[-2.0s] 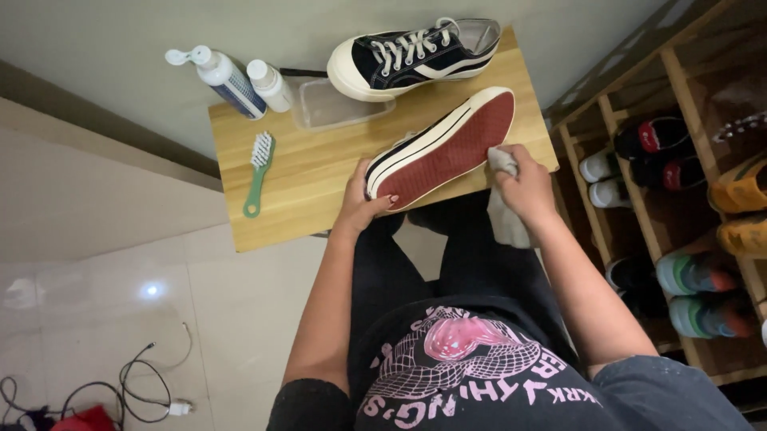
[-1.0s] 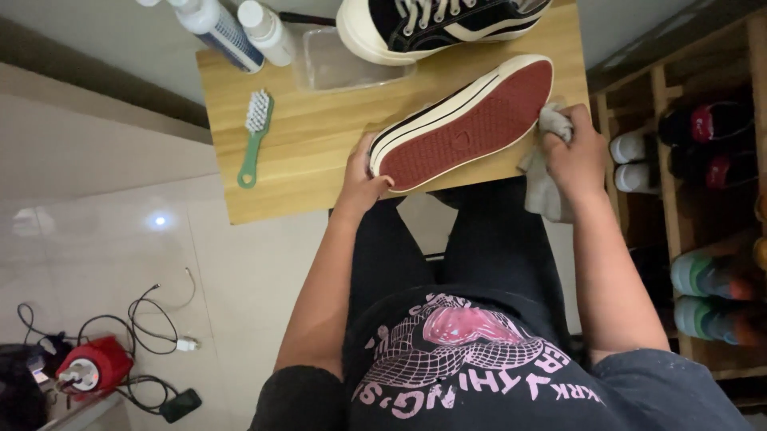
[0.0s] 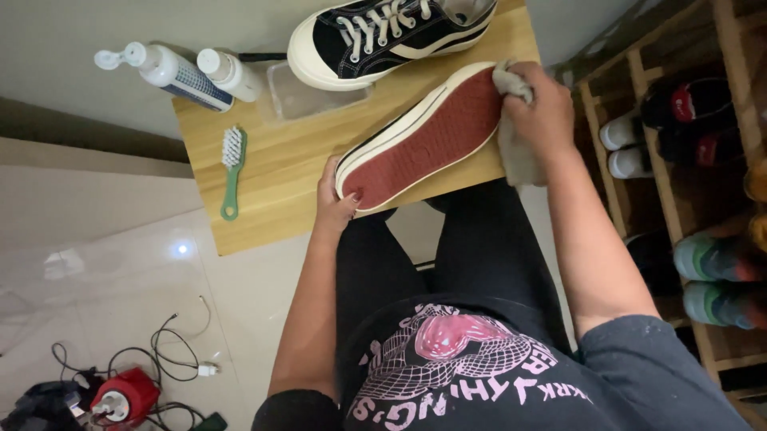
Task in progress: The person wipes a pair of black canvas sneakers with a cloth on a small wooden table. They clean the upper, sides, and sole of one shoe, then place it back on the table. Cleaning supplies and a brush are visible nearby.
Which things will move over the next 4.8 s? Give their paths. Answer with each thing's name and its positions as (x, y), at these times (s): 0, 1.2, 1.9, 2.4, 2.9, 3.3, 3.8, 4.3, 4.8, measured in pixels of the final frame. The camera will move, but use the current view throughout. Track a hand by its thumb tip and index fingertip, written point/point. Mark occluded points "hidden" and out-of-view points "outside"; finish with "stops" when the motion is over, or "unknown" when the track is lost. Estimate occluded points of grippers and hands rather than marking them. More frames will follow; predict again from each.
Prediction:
black canvas sneaker: (421, 136) (444, 153) (405, 158) (412, 164) (419, 169) (423, 177) (408, 192) (397, 204) (393, 195)
grey cleaning cloth: (515, 123) (423, 246) (466, 162) (508, 143) (477, 213) (489, 140) (522, 202) (530, 141) (492, 109)
left hand: (362, 189)/(353, 156) (371, 190)/(357, 159) (387, 215)/(362, 171) (388, 218)/(363, 171) (391, 218)/(369, 174) (396, 220)/(379, 182) (372, 219)/(365, 190) (368, 215)/(341, 198) (372, 203)/(342, 202)
right hand: (520, 100)/(515, 69) (411, 236)/(398, 211) (462, 164)/(463, 130) (503, 127)/(517, 86) (461, 204)/(461, 168) (481, 155)/(477, 123) (507, 179)/(519, 146) (512, 121)/(534, 86) (439, 101)/(447, 87)

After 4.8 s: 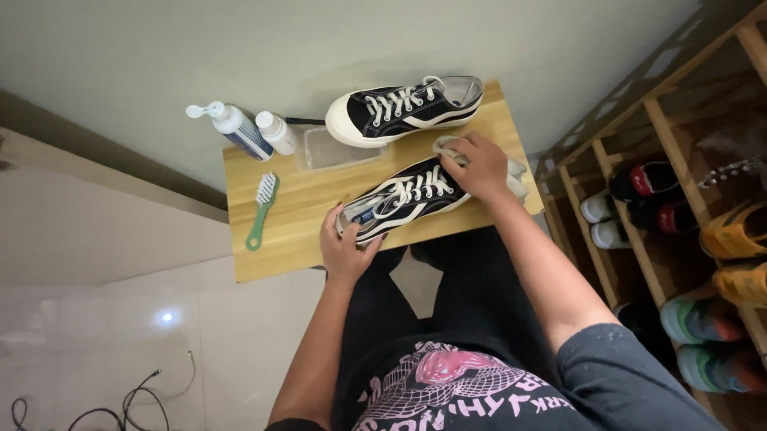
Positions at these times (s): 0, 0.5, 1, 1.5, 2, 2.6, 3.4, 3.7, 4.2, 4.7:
black canvas sneaker: (405, 199) (413, 200) (414, 204) (379, 207) (373, 210) stops
black canvas sneaker: (403, 111) (403, 111) (403, 111) (403, 111) (403, 111) (397, 113) (480, 132) (479, 174) (474, 186) (469, 190)
grey cleaning cloth: (482, 165) (494, 153) (485, 166) (512, 180) (512, 178) (511, 177) (568, 204) (597, 242) (511, 157) (478, 170)
left hand: (382, 234)/(356, 230) (381, 233)/(355, 226) (382, 235)/(357, 229) (333, 237)/(315, 231) (328, 210)/(323, 187) (434, 124)/(446, 99) (484, 141)/(496, 143) (471, 190)/(477, 196) (473, 229)/(470, 186) (472, 232)/(453, 187)
right hand: (440, 157)/(446, 148) (494, 119)/(498, 131) (460, 143)/(466, 151) (479, 180)/(485, 159) (480, 183)/(484, 161) (480, 185)/(486, 161) (568, 202)/(589, 187) (613, 226)/(631, 219) (503, 162)/(511, 139) (484, 157)/(483, 170)

